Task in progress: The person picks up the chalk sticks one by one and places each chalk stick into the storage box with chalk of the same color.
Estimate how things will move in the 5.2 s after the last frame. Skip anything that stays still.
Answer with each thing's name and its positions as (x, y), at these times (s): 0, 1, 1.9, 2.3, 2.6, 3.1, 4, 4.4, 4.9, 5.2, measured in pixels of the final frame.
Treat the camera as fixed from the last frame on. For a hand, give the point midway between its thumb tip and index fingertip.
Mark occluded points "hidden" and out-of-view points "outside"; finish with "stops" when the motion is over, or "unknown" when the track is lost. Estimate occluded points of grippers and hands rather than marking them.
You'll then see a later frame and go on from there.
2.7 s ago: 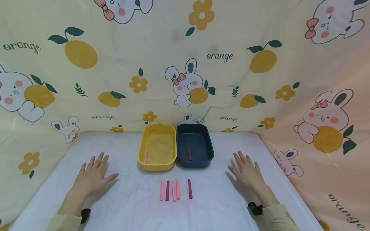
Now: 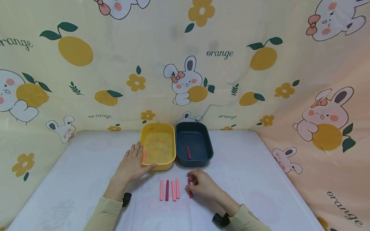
dark red chalk stick: (190, 188) (190, 188) (189, 186) (188, 180) (188, 174) (188, 164) (193, 149) (195, 147) (193, 151) (191, 152)
right hand: (190, 182) (189, 184) (189, 181) (189, 174) (189, 169) (190, 158) (197, 143) (198, 142) (195, 146) (194, 148)

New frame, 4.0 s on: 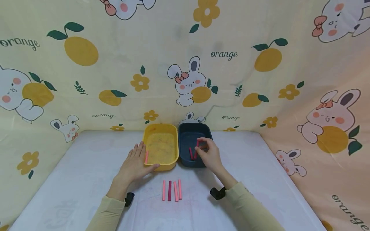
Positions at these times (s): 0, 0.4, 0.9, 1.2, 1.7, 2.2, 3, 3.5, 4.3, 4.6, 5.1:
dark red chalk stick: (197, 150) (198, 148) (195, 151) (194, 153) (191, 153) stops
right hand: (199, 144) (201, 142) (198, 146) (196, 149) (194, 150) (193, 150) (194, 146) (193, 143) (190, 160) (186, 172) (180, 181)

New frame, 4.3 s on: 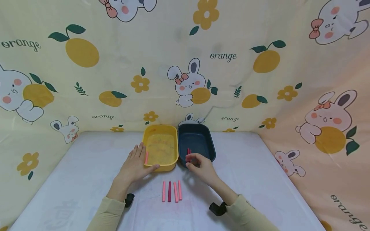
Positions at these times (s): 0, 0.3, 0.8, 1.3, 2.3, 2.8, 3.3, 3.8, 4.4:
pink chalk stick: (180, 190) (180, 190) (180, 190) (180, 190) (180, 190) (180, 189) (180, 185) (178, 177) (174, 165)
right hand: (190, 161) (186, 172) (180, 181) (178, 185) (178, 184) (180, 184) (181, 179) (180, 170) (177, 157)

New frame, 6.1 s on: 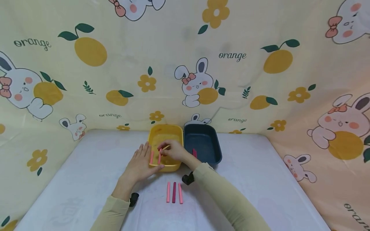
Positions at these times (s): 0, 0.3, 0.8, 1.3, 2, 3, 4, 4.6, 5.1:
right hand: (163, 150) (161, 150) (160, 150) (159, 152) (160, 152) (164, 144) (176, 163) (180, 181) (180, 188)

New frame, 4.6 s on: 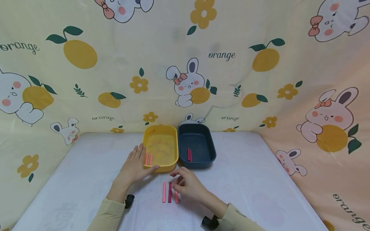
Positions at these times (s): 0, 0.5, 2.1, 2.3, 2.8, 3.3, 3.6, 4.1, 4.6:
pink chalk stick: (176, 194) (176, 192) (175, 190) (175, 189) (175, 188) (174, 181) (172, 177) (171, 168) (168, 159)
right hand: (174, 181) (174, 187) (175, 189) (175, 186) (175, 181) (175, 173) (174, 170) (174, 160) (171, 151)

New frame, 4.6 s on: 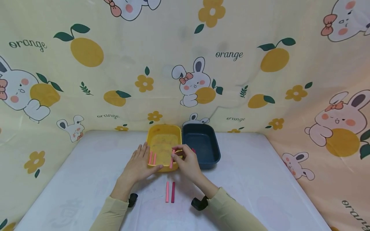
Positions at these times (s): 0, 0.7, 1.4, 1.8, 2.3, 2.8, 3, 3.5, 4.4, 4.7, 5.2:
pink chalk stick: (172, 158) (165, 154) (160, 157) (160, 158) stops
right hand: (176, 151) (169, 148) (163, 151) (162, 152) (165, 151) (164, 152) (164, 153) (164, 155) (164, 151) (164, 151) (169, 153)

